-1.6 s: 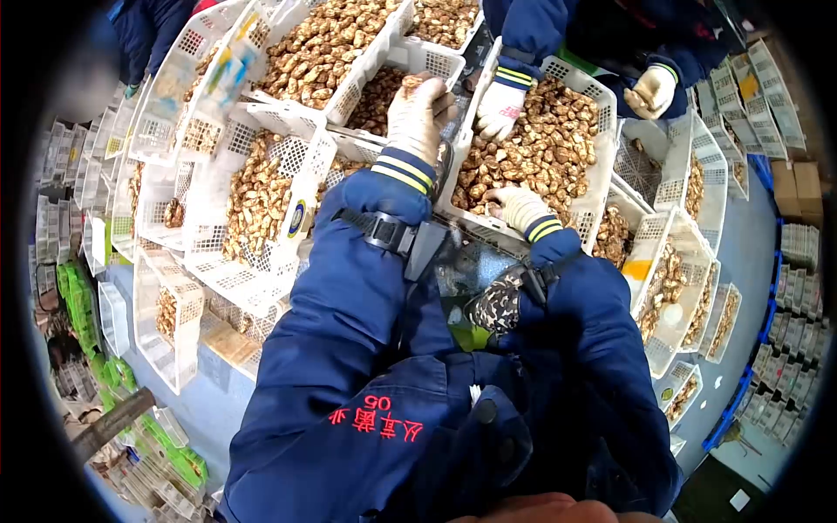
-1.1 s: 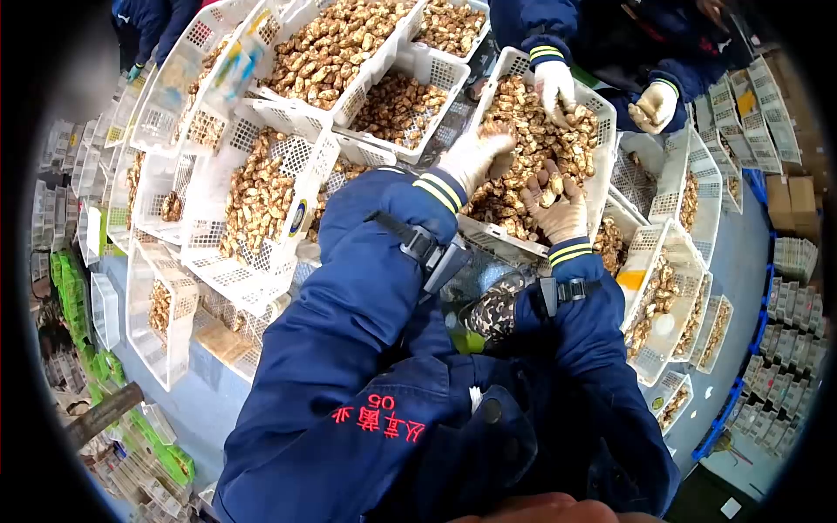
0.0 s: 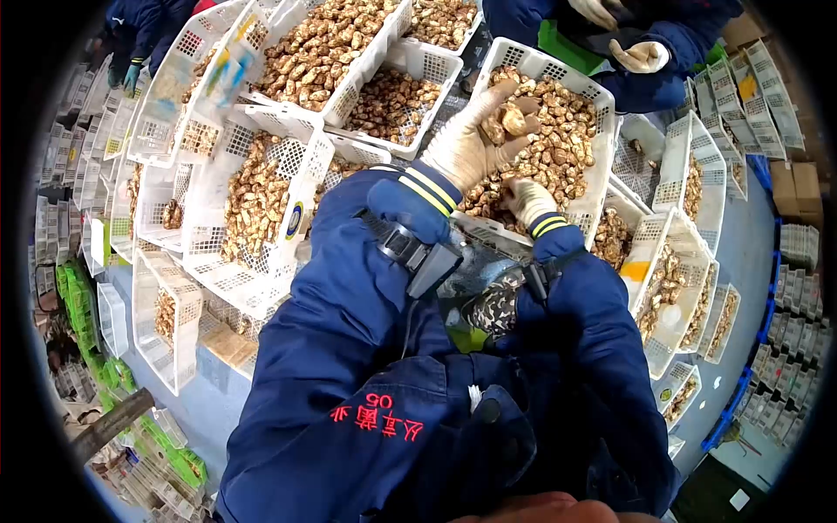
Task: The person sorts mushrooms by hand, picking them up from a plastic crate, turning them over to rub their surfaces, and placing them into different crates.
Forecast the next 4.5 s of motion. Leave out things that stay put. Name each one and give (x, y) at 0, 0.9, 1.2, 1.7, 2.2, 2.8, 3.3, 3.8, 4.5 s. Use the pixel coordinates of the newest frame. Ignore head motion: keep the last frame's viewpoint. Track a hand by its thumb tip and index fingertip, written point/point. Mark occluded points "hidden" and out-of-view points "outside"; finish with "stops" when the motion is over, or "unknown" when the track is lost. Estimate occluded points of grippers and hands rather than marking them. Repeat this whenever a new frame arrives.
handful of brown mushrooms: (510, 122) (502, 157) (467, 108) (417, 80) (433, 83) (434, 84) (347, 70) (342, 71) (376, 67)
left hand: (494, 89)/(518, 91) (506, 125)/(514, 130) (458, 76)/(473, 84) (398, 53)/(416, 60) (415, 58)/(431, 66) (417, 61)/(429, 65) (316, 61)/(339, 63) (311, 61)/(328, 61) (347, 50)/(362, 54)
right hand: (506, 200)/(506, 186) (534, 152)/(536, 139) (504, 216)/(502, 198) (541, 188)/(542, 178) (529, 187)/(528, 168) (530, 193)/(528, 191) (485, 115)/(489, 107) (524, 151)/(517, 145) (508, 169)/(502, 153)

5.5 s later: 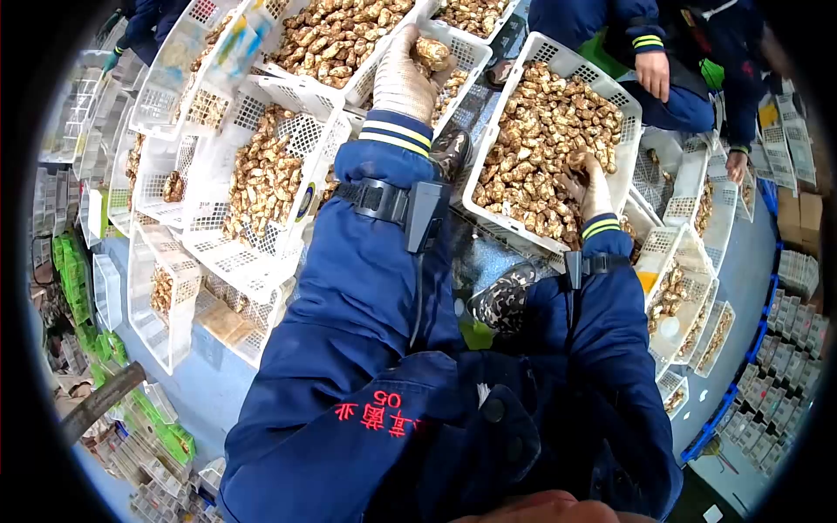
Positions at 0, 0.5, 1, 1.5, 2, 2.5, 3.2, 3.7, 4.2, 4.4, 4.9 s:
handful of brown mushrooms: (432, 54) (437, 53) (439, 55) (439, 55) (415, 50) (368, 49) (524, 179) (539, 207) (536, 202) (531, 198) (412, 176)
small brown mushrooms: hidden hidden (555, 167) (559, 170) (479, 43) hidden hidden hidden hidden hidden hidden
pale-stemmed mushroom: hidden hidden hidden hidden hidden hidden hidden (562, 213) (569, 214) (562, 207) (472, 84)
left hand: (407, 28)/(420, 36) (412, 29)/(425, 37) (414, 28)/(427, 38) (412, 28)/(427, 35) (383, 28)/(393, 29) (331, 39)/(350, 43) (489, 135)/(540, 129) (513, 169)/(549, 174) (522, 169)/(539, 173) (513, 166)/(534, 167) (399, 141)/(407, 139)
right hand: (588, 156)/(583, 153) (550, 151)/(545, 149) (572, 162)/(556, 148) (586, 151)/(553, 149) (558, 60)/(518, 55) (541, 146)/(520, 141) (543, 227)/(575, 178) (580, 225)/(571, 207) (595, 225)/(579, 213) (586, 220)/(572, 205) (494, 95)/(493, 64)

